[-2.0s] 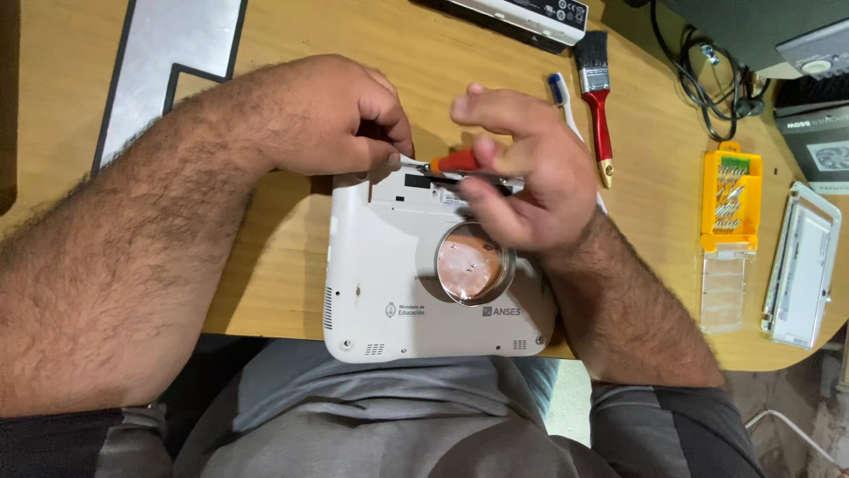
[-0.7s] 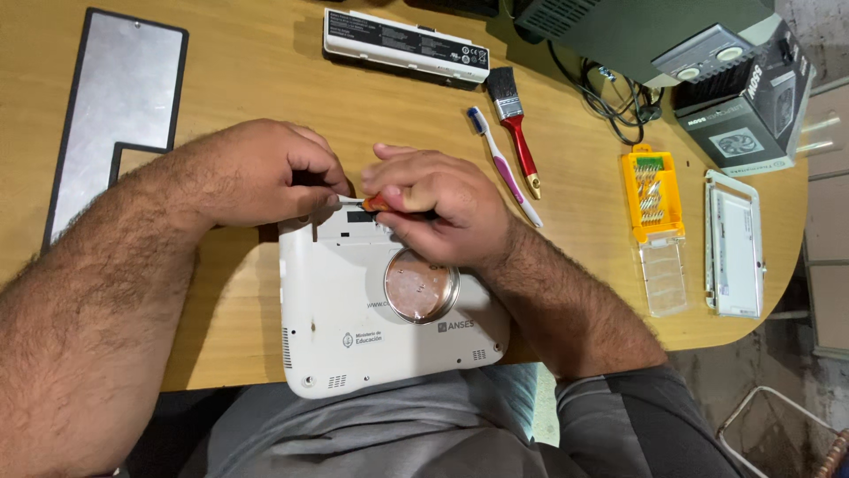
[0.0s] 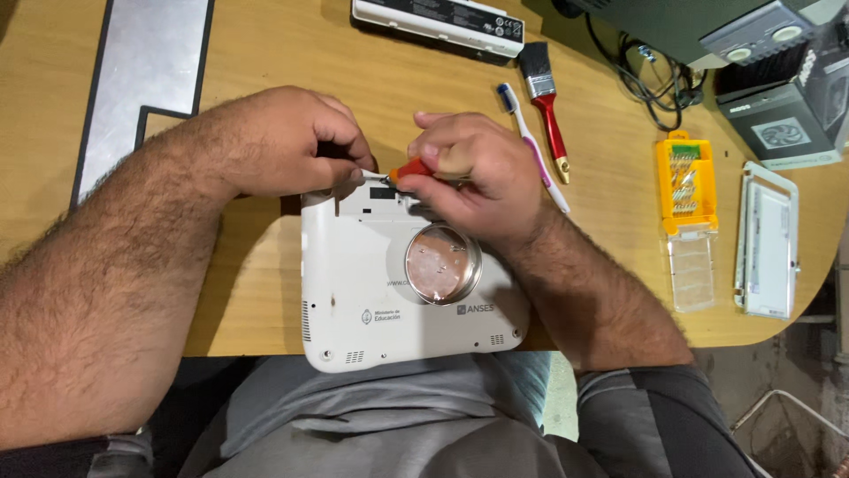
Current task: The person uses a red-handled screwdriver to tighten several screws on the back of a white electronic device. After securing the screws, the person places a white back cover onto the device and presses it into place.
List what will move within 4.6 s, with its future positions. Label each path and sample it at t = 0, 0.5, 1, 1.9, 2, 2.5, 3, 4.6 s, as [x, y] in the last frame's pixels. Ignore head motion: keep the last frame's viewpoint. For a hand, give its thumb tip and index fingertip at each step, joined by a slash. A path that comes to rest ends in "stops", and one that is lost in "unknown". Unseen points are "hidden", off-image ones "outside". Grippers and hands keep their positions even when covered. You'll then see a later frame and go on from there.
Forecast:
red-handled screwdriver: [417, 167] [532, 175] [495, 190] [488, 201] [488, 202] [482, 199] [476, 206] [606, 126]
round metal screw dish: [442, 263] [442, 263] [442, 263] [442, 263] [442, 263] [442, 263] [442, 263] [319, 75]
left hand: [357, 178]/[364, 174] [355, 172]/[370, 174] [354, 171]/[370, 175] [356, 173]/[372, 172] [357, 173]/[373, 173] [357, 174]/[373, 174] [356, 170]/[373, 172] [326, 118]/[284, 67]
right hand: [398, 187]/[432, 171] [537, 181]/[563, 150] [492, 202]/[508, 177] [482, 223]/[504, 193] [482, 224]/[503, 193] [479, 221]/[493, 184] [460, 216]/[484, 196] [600, 133]/[613, 120]

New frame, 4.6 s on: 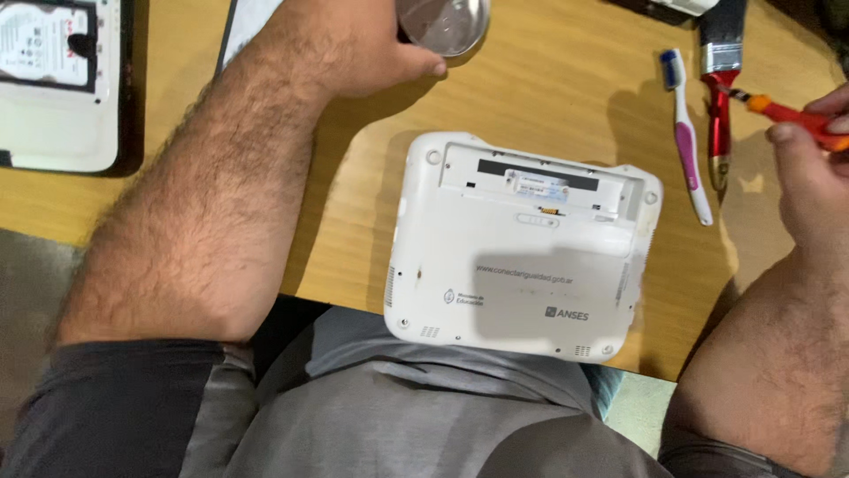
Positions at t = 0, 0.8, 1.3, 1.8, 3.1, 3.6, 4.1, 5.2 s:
red-handled screwdriver: [793, 118] [747, 131] [758, 131] hidden [755, 149] stops
white battery pack cover: [666, 5] [666, 5] outside outside [579, 193] [558, 192] [548, 189] [540, 190]
left hand: [442, 71]/[407, 6] outside [562, 20]/outside outside [500, 199]/[525, 159] [492, 204]/[520, 175] [483, 204]/[505, 157] [477, 209]/[496, 158]
right hand: [779, 126]/[808, 111] [746, 160]/[753, 144] [758, 152]/[756, 136] [777, 117]/[816, 91] [611, 212]/[615, 183] [593, 224]/[600, 201] [594, 220]/[603, 202] [597, 217]/[605, 204]

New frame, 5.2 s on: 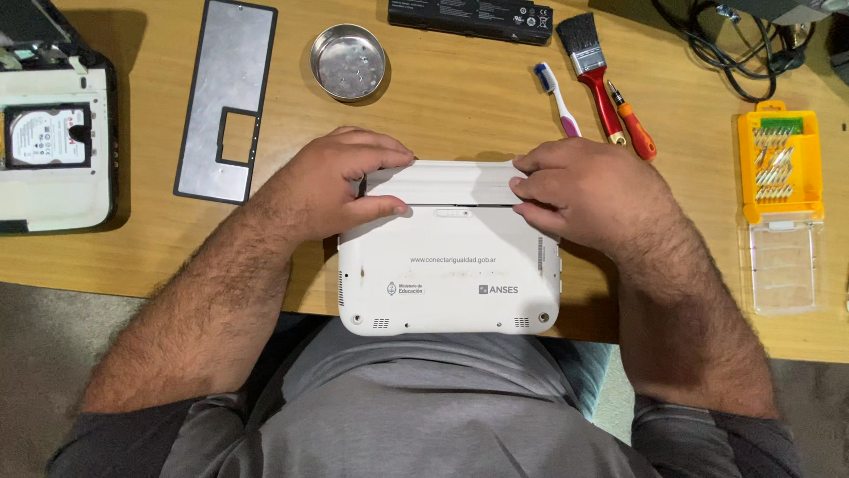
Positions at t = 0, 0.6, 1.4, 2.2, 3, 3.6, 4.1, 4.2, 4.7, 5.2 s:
white netbook: [448, 251] [448, 251] [448, 251] [448, 251] [448, 251] [448, 251] [447, 248] [448, 250] [450, 246] [344, 230]
left hand: [405, 207]/[412, 163] [409, 197]/[414, 156] [429, 185]/[426, 157] [427, 194]/[428, 160] [432, 200]/[428, 162] [431, 188]/[427, 159] [383, 261]/[360, 180] [379, 268]/[358, 186] [406, 349]/[409, 209] [284, 275]/[331, 166]
right hand: [516, 201]/[521, 190] [511, 203]/[507, 156] [454, 210]/[472, 164] [462, 210]/[461, 158] [471, 213]/[468, 162] [502, 209]/[505, 133] [507, 269]/[538, 205] [506, 269]/[537, 203] [559, 318]/[566, 225] [415, 466]/[380, 344]

